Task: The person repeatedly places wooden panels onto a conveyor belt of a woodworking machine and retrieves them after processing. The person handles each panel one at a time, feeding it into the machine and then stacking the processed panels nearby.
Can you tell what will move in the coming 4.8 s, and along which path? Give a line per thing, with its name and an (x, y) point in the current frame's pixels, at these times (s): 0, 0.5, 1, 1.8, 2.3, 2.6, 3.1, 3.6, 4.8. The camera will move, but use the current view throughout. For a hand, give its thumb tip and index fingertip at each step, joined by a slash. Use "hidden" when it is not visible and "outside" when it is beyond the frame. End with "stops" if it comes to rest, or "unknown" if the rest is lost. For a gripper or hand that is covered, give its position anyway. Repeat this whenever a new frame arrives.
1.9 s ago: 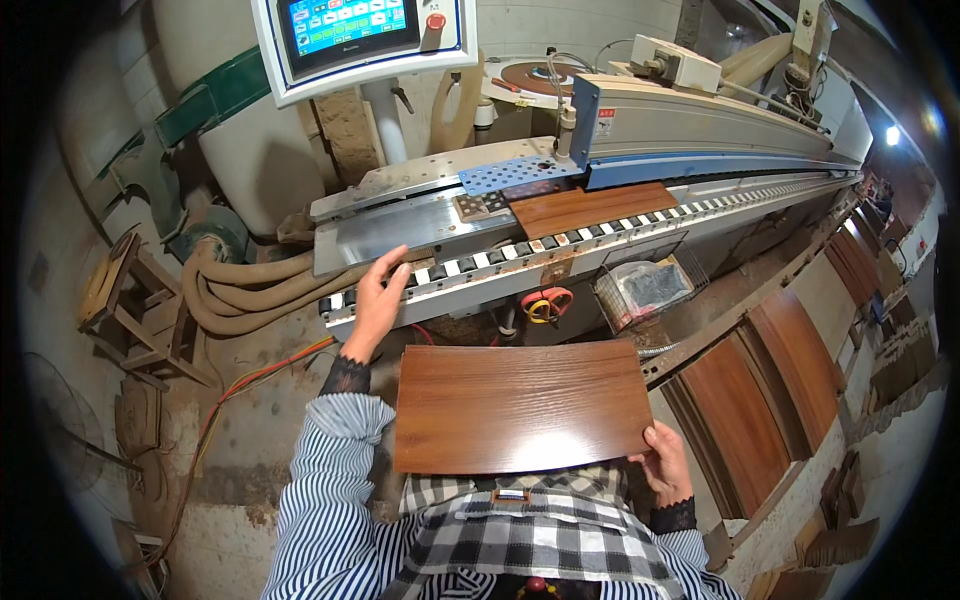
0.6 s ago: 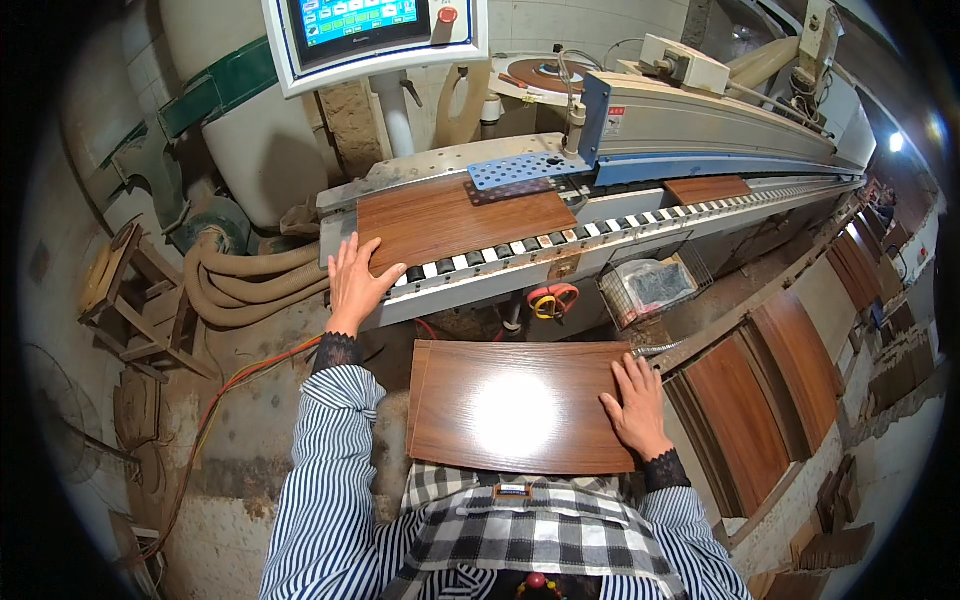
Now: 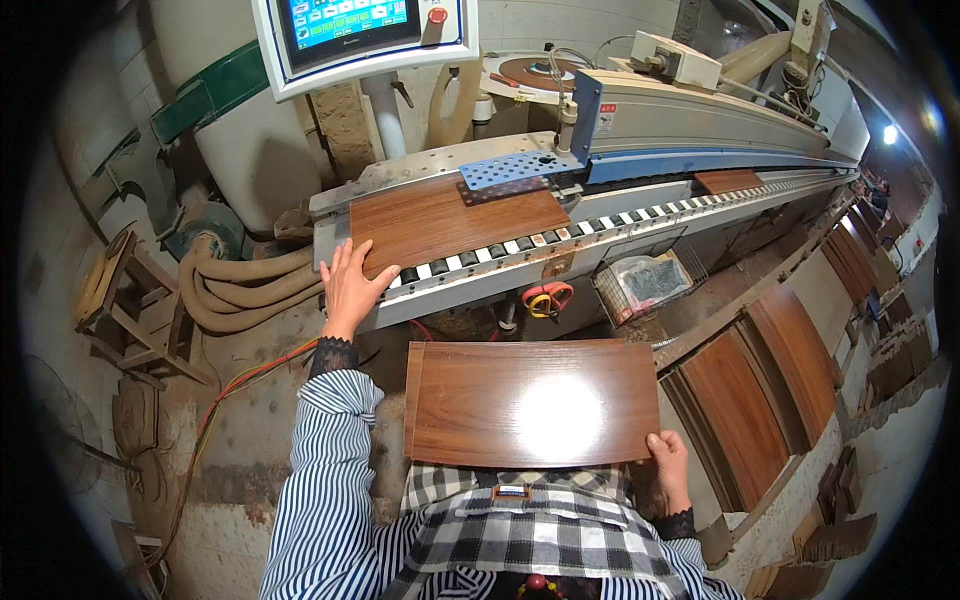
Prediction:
brown wood-grain panel: (456, 219) (456, 216) (470, 213) (485, 211) (540, 206) (756, 178) stops
brown wood-grain panel: (535, 403) (533, 392) (534, 391) (534, 392) (533, 390) (534, 378) (458, 267) (453, 223) (457, 223)
brown wood-grain panel: hidden hidden hidden hidden hidden hidden (500, 399) (517, 401) (526, 392)
left hand: (395, 270)/(366, 244) (386, 274)/(363, 247) (370, 278)/(359, 254) (380, 274)/(369, 251) (460, 249)/(443, 224) (418, 254)/(411, 231) (384, 326)/(370, 286) (401, 268)/(379, 242) (392, 271)/(364, 243)
right hand: (652, 436)/(651, 441) (647, 408)/(637, 404) (647, 409)/(637, 401) (645, 408)/(635, 402) (650, 411)/(639, 400) (660, 408)/(646, 392) (590, 291)/(572, 281) (582, 387)/(595, 354) (636, 402)/(630, 397)

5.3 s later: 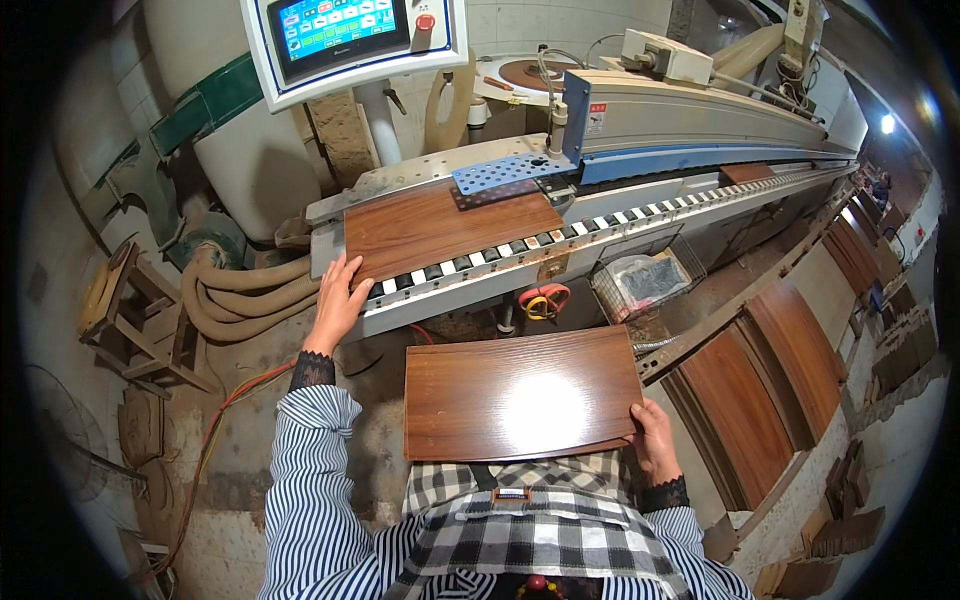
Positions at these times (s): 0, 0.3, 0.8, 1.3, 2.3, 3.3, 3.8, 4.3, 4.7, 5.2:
brown wood-grain panel: (451, 229) (454, 228) (460, 226) (511, 216) (751, 174) stops
brown wood-grain panel: (523, 396) (523, 395) (524, 395) (525, 396) (448, 275) (451, 229) stops
left hand: (369, 283)/(358, 257) (364, 286)/(355, 261) (368, 283)/(360, 260) (436, 261)/(422, 239) (376, 330)/(362, 291) (400, 272)/(373, 246) unknown
right hand: (635, 406)/(629, 401) (635, 407)/(629, 400) (635, 407)/(628, 401) (635, 409)/(630, 400) (585, 294)/(569, 280) (613, 435)/(627, 411) (626, 441)/(624, 449) (625, 424)/(621, 420) (623, 420)/(616, 416) (622, 421)/(614, 416)

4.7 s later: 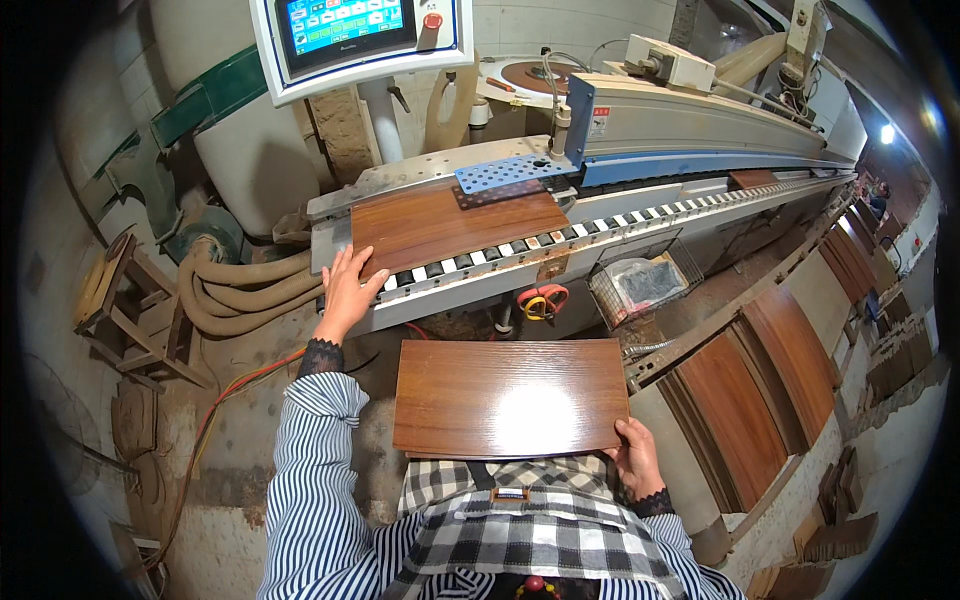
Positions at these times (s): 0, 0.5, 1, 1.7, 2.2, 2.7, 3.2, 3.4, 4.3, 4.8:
brown wood-grain panel: (458, 226) (463, 225) (485, 216) (678, 189) stops
brown wood-grain panel: (511, 397) (512, 398) (511, 398) (525, 363) (446, 272) (445, 227) (447, 226) (447, 226) (452, 225) (457, 223)
brown wood-grain panel: hidden hidden hidden (506, 443) (506, 443) (514, 409) (526, 408) (533, 400) (522, 399) (522, 399)
left hand: (384, 274)/(367, 249) (372, 278)/(362, 255) (401, 269)/(389, 245) (412, 260)/(407, 234) (379, 324)/(365, 286) (398, 270)/(377, 244) unknown
right hand: (619, 422)/(612, 418) (618, 422)/(610, 417) (619, 425)/(611, 416) (647, 413)/(638, 392) (582, 304)/(564, 292) (584, 385)/(598, 356) (633, 441)/(633, 444) (640, 427)/(640, 421) (630, 418)/(623, 411) (632, 417)/(624, 411)

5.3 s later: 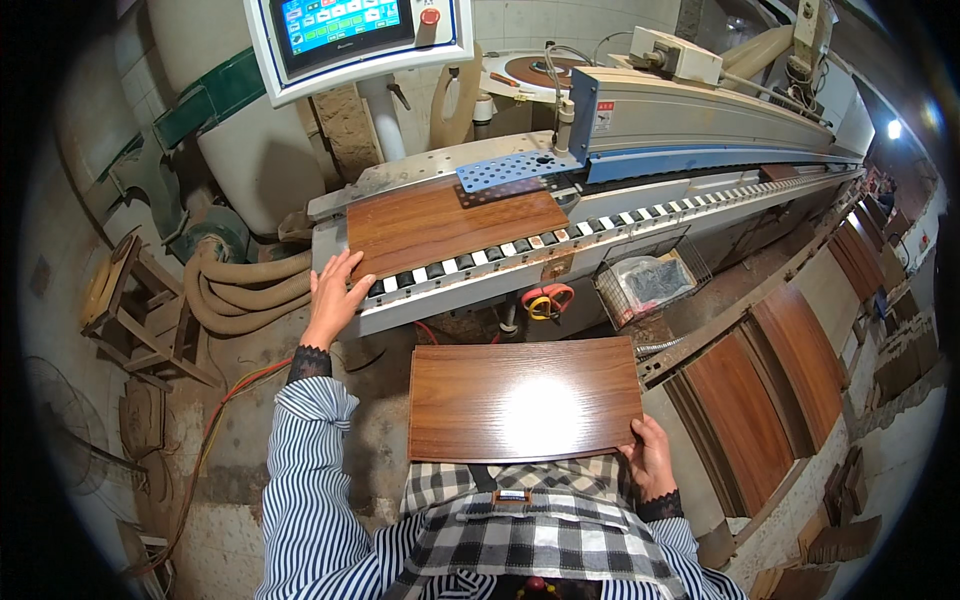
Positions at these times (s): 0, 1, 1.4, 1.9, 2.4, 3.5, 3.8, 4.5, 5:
brown wood-grain panel: (456, 225) (809, 180) stops
brown wood-grain panel: (526, 400) (538, 382) (481, 298) (439, 246) (447, 228) (447, 233) (449, 233) (455, 229) (496, 218)
brown wood-grain panel: hidden (505, 409) (505, 409) (505, 409) (522, 415) (526, 399) stops
left hand: (371, 279)/(358, 255) (425, 267)/(416, 238) (396, 350)/(383, 305) (383, 290)/(364, 262) (396, 273)/(370, 248) (396, 273)/(365, 246) (387, 274)/(362, 247) (367, 280)/(360, 256) (409, 267)/(397, 240)
right hand: (637, 420)/(628, 413) (656, 420)/(647, 399) (609, 330)/(598, 310) (582, 367)/(594, 338) (630, 423)/(646, 407) (634, 416)/(630, 408) stops

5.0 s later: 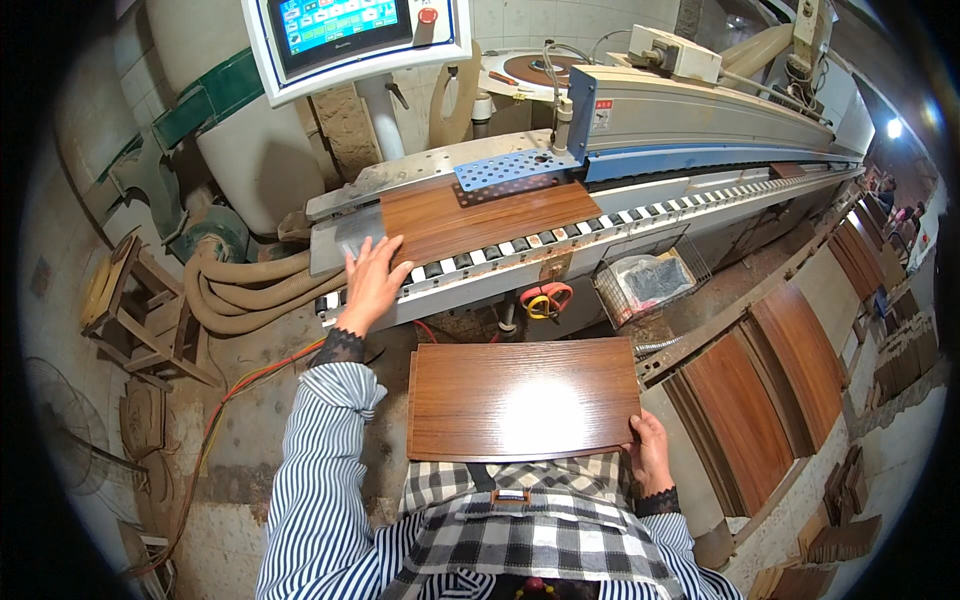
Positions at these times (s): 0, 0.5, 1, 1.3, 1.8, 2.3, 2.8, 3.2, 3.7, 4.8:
brown wood-grain panel: (492, 217) (743, 179) stops
brown wood-grain panel: (526, 397) (529, 397) (493, 306) (445, 270) (446, 229) (447, 227) (446, 228) (445, 228) (446, 228) (486, 219)
brown wood-grain panel: hidden hidden (502, 409) (502, 409) (502, 409) (502, 409) (514, 419) (522, 408) stops
left hand: (408, 265)/(396, 239) (442, 253)/(425, 224) (402, 345)/(394, 295) (376, 319)/(362, 282) (397, 270)/(372, 244) (397, 270)/(372, 244) unknown
right hand: (634, 417)/(627, 408) (641, 424)/(634, 404) (627, 347)/(619, 322) (590, 295)/(571, 287) (573, 396)/(583, 367) (582, 371)/(594, 344) (625, 448)/(629, 459) (631, 429)/(628, 431) (625, 413)/(617, 415) (624, 416)/(616, 417)

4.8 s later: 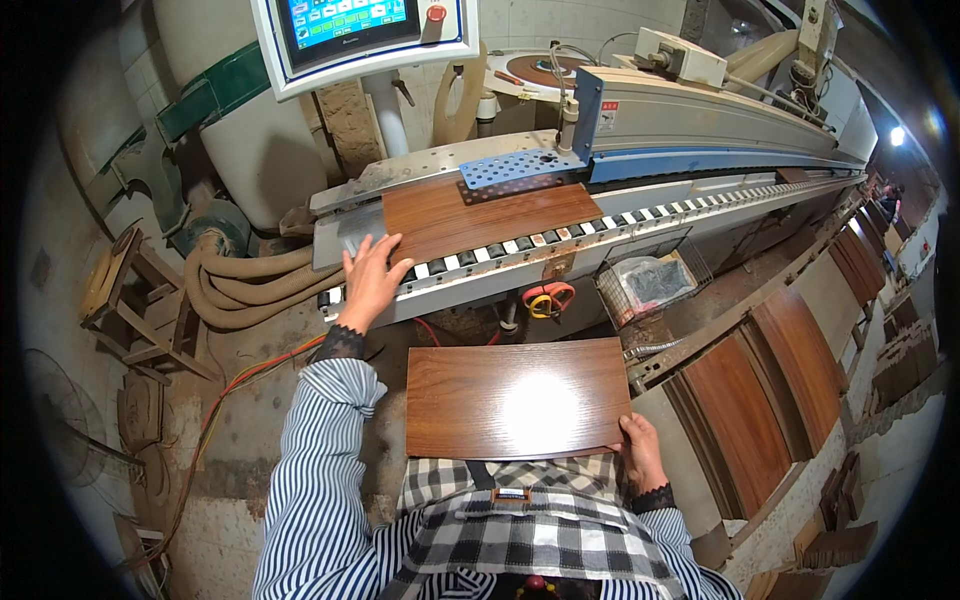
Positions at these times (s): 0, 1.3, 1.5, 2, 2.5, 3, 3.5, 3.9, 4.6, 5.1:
brown wood-grain panel: (492, 216) (762, 181) stops
brown wood-grain panel: (519, 399) (465, 281) (450, 247) (454, 224) (455, 225) (456, 224) (456, 223) (458, 223) (506, 214) (574, 208)
brown wood-grain panel: hidden (499, 404) (499, 404) (510, 407) (519, 410) (523, 396) stops
left hand: (410, 262)/(398, 237) (384, 332)/(372, 290) (380, 300)/(360, 268) (401, 267)/(372, 241) (399, 268)/(366, 240) unknown
right hand: (624, 416)/(616, 418) (597, 314)/(581, 300) (585, 324)/(573, 312) (577, 392)/(590, 364) (624, 446)/(624, 459) (632, 409)/(625, 410) (627, 411)/(617, 412) (626, 411)/(616, 412) (625, 413)/(617, 411) (635, 426)/(624, 414)

